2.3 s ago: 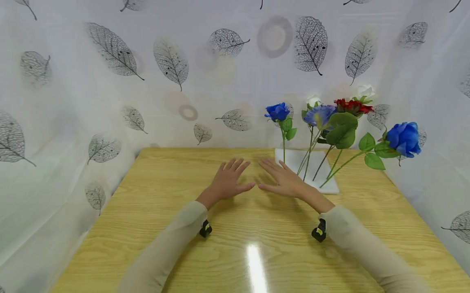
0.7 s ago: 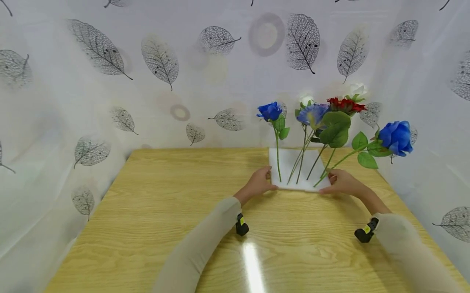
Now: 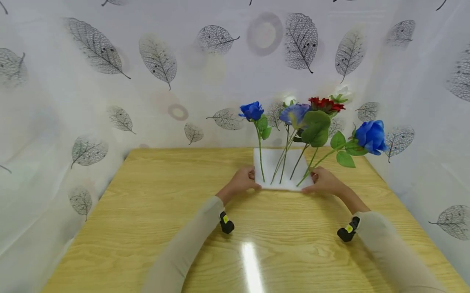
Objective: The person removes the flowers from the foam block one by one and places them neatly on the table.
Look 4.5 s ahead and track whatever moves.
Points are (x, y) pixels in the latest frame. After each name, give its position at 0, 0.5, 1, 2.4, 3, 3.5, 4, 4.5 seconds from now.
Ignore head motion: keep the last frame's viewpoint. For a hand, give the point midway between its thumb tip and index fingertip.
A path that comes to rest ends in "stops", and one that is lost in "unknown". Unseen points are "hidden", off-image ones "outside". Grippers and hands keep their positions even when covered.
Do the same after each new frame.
white foam block: (282, 169) (250, 170) (219, 170) (209, 170) stops
white rose with green stem: (332, 116) (294, 125) (262, 120) (250, 124) (251, 123) stops
large blue rose: (345, 146) (301, 147) (252, 147) (240, 146) stops
red flower with broad leaf: (313, 133) (273, 133) (230, 133) (220, 133) stops
left hand: (258, 177) (225, 180) (192, 179) (183, 178) stops
right hand: (306, 186) (272, 181) (240, 182) (238, 166) (239, 158) (237, 157) stops

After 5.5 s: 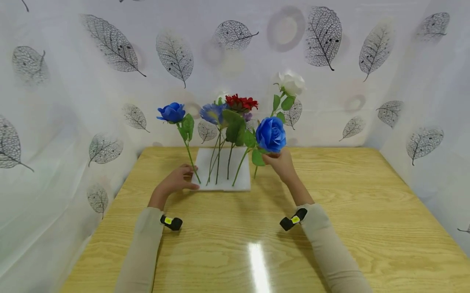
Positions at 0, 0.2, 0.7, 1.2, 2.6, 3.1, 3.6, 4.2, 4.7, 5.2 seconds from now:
white rose with green stem: (274, 116) (277, 118) (281, 134) (276, 153) (265, 173) (261, 172) stops
right hand: (262, 154) (263, 157) (273, 166) (277, 179) (270, 194) (266, 195) stops

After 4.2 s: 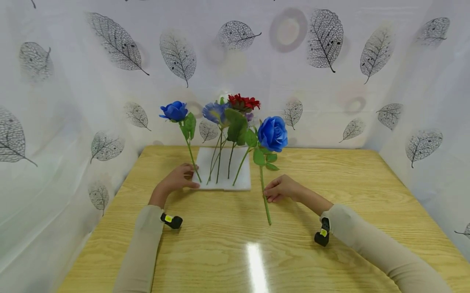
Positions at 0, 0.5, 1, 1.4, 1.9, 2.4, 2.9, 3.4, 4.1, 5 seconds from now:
right hand: (265, 194) (265, 195) (265, 194) (264, 188) (251, 173) (242, 171) (239, 171) stops

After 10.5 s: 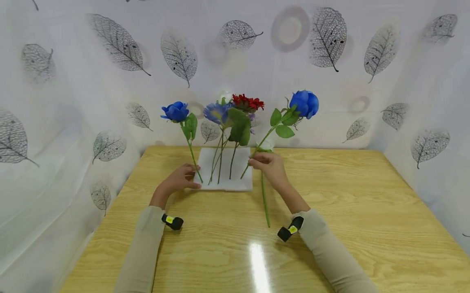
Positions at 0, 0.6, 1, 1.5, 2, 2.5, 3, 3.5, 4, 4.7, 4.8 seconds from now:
large blue rose: (278, 126) (281, 126) (282, 137) (285, 154) (284, 163) (283, 168) (280, 169) stops
right hand: (250, 160) (265, 163) (276, 173) (285, 184) (287, 190) (287, 194) (286, 194) (286, 194) (286, 195) (283, 187) (280, 183)

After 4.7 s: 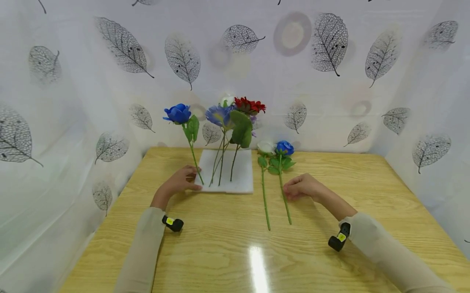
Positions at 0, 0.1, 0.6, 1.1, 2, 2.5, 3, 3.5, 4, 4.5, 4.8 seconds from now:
red flower with broad leaf: (242, 133) (242, 133) (242, 133) (242, 133) (241, 134) (242, 134) (242, 134) (245, 133) (243, 133) (249, 132) (254, 132)
right hand: (284, 189) (281, 185) (256, 172) (240, 169) (230, 166) (230, 165) (231, 165) (231, 165) (231, 165) stops

